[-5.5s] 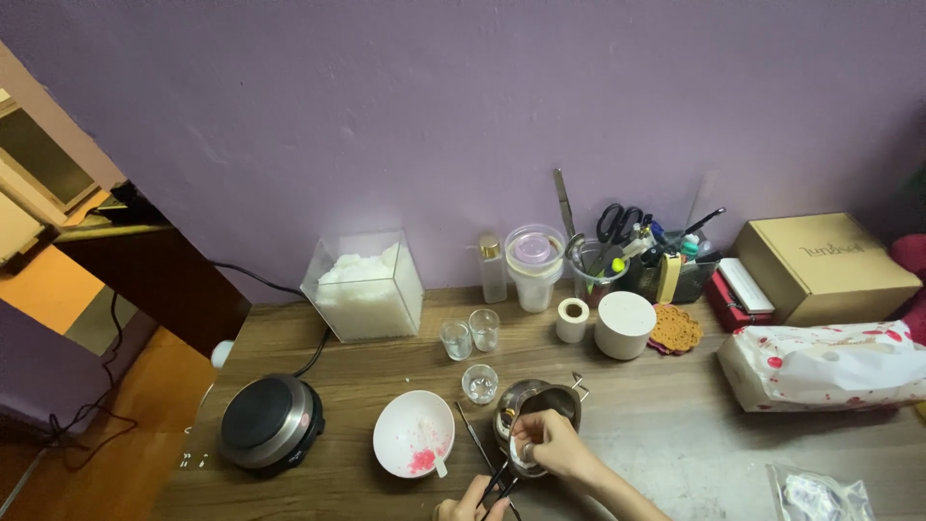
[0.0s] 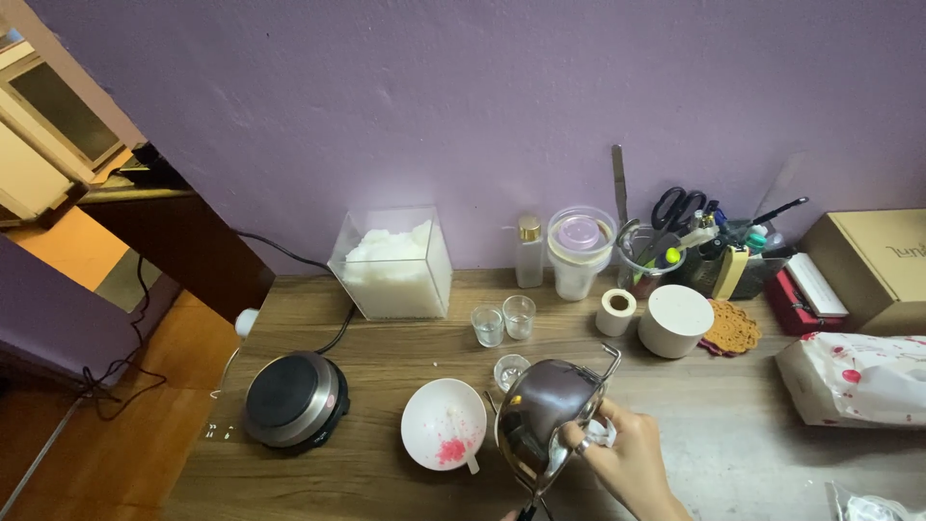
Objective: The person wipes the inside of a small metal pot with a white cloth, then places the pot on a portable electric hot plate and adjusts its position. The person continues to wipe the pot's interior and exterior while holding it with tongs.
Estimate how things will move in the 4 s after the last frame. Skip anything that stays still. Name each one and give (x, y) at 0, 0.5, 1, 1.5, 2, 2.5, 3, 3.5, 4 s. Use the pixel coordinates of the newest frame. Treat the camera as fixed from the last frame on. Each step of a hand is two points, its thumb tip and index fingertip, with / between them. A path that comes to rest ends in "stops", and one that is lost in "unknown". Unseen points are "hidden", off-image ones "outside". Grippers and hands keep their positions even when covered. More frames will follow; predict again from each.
small steel pot with black handle: hidden hidden (388, 400) (238, 405) (239, 398) (256, 389) stops
white wiping cloth: (590, 434) (586, 427) (508, 422) (404, 450) (348, 439) (353, 433) (350, 437) stops
right hand: (572, 429)/(569, 421) (563, 401)/(559, 391) (473, 405)/(468, 407) (369, 459)/(389, 459) (315, 457)/(351, 432) (323, 447)/(357, 430) (323, 448)/(352, 435) (325, 446)/(354, 435) (322, 450)/(349, 441)

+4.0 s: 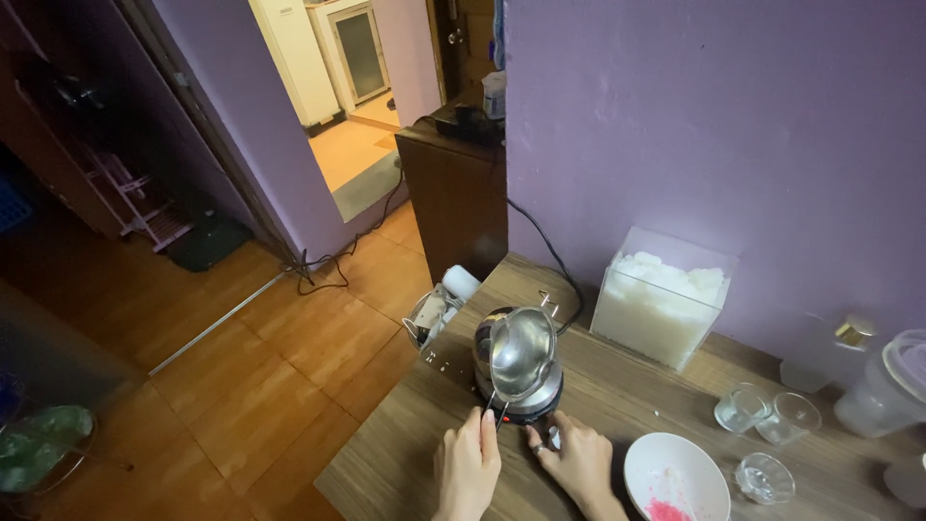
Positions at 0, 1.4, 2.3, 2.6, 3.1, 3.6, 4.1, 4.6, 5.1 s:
left hand: (489, 416)/(486, 434) (508, 421)/(498, 426) (510, 421)/(500, 431) (509, 421)/(501, 433) stops
right hand: (529, 431)/(552, 437) (532, 430)/(552, 436) (531, 430)/(553, 436) (561, 440)/(563, 431) (553, 427)/(559, 428) (545, 431)/(557, 433) (545, 433)/(555, 433) (544, 432)/(555, 433) (536, 429)/(554, 434)

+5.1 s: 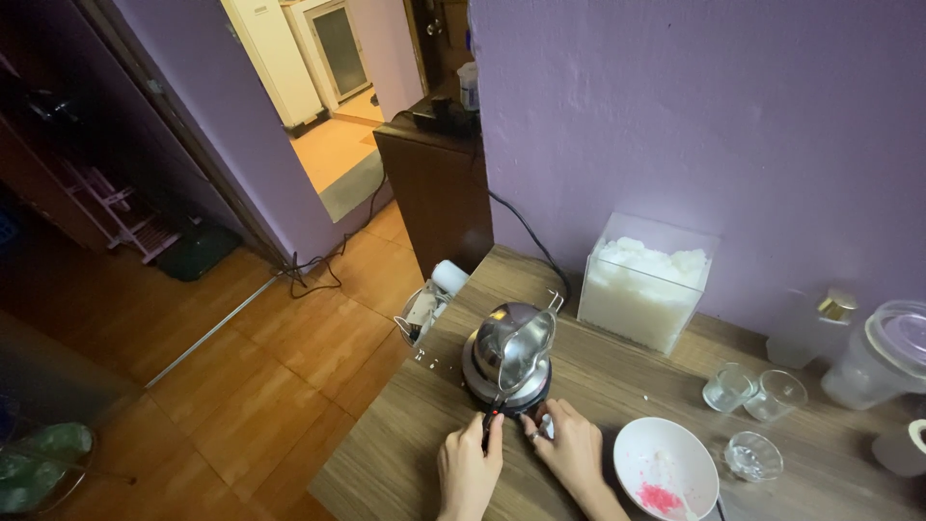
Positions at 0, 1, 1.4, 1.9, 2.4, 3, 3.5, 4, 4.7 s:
white wiping cloth: (547, 427) (543, 425) (544, 425) (544, 426) (543, 426) (545, 426) (541, 441) (539, 445) (547, 428)
left hand: (500, 419)/(489, 434) (502, 415)/(490, 427) (505, 412)/(492, 431) (504, 411)/(489, 427) (494, 417)/(481, 432) (504, 416)/(501, 433) (508, 417)/(517, 431) (505, 422)/(524, 431) (501, 420)/(524, 428)
right hand: (526, 421)/(543, 425) (513, 425)/(542, 420) (516, 424)/(544, 422) (515, 425)/(542, 421) (515, 424)/(542, 421) (516, 425)/(544, 422) (516, 437)/(527, 429) (515, 441)/(521, 423) (529, 420)/(544, 417)

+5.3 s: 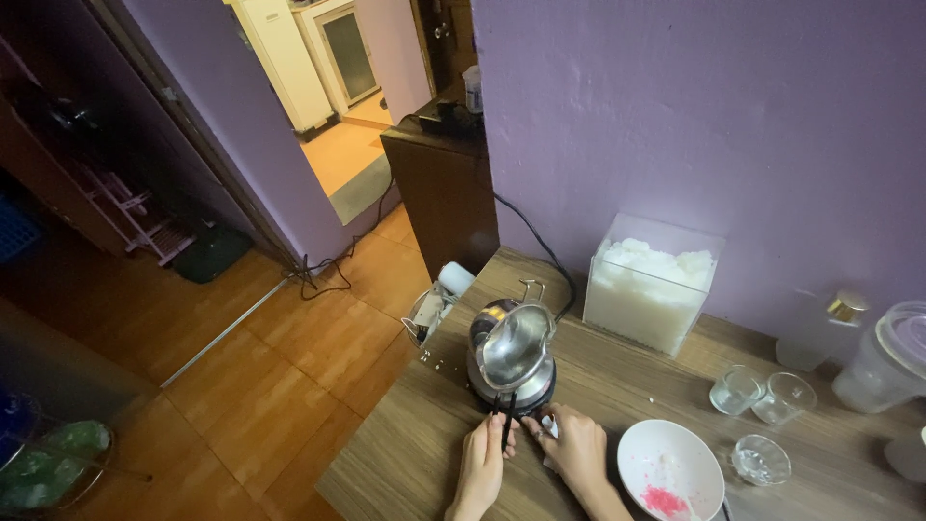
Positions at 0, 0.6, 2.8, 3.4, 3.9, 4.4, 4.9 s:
small steel pot with black handle: (511, 344) (512, 344) outside outside outside stops
white wiping cloth: (550, 427) (548, 428) outside outside outside outside outside
left hand: (495, 419)/(519, 429) (493, 419)/(518, 430) outside outside outside outside outside
right hand: (527, 422)/(549, 425) (526, 425)/(551, 424) outside outside outside outside outside

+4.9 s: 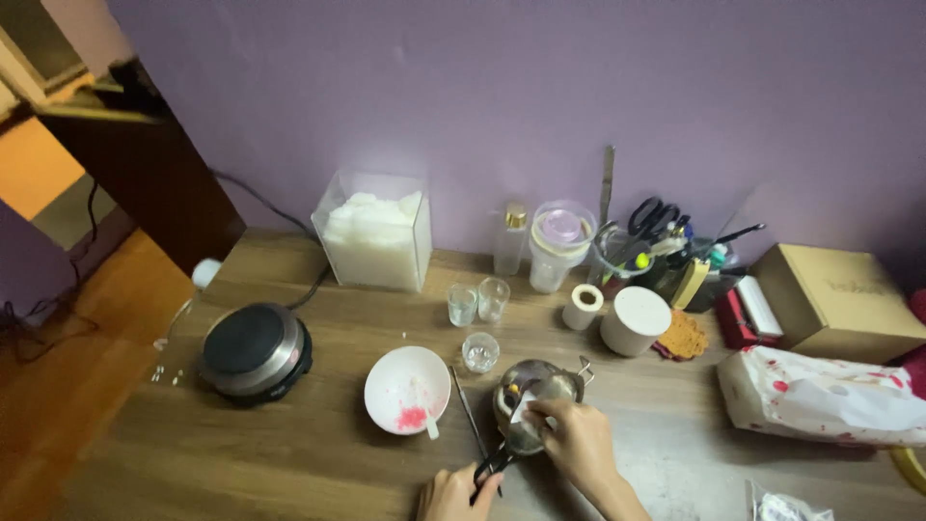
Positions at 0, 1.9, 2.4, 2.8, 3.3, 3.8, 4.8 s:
white wiping cloth: (525, 411) (531, 410) (528, 414) (523, 416) (522, 421) (518, 423) (519, 432)
right hand: (529, 417)/(529, 408) (545, 426)/(540, 409) (545, 430)/(537, 411) (540, 432)/(532, 412) (540, 434)/(525, 415) (548, 441)/(529, 434) (546, 450)/(518, 434)

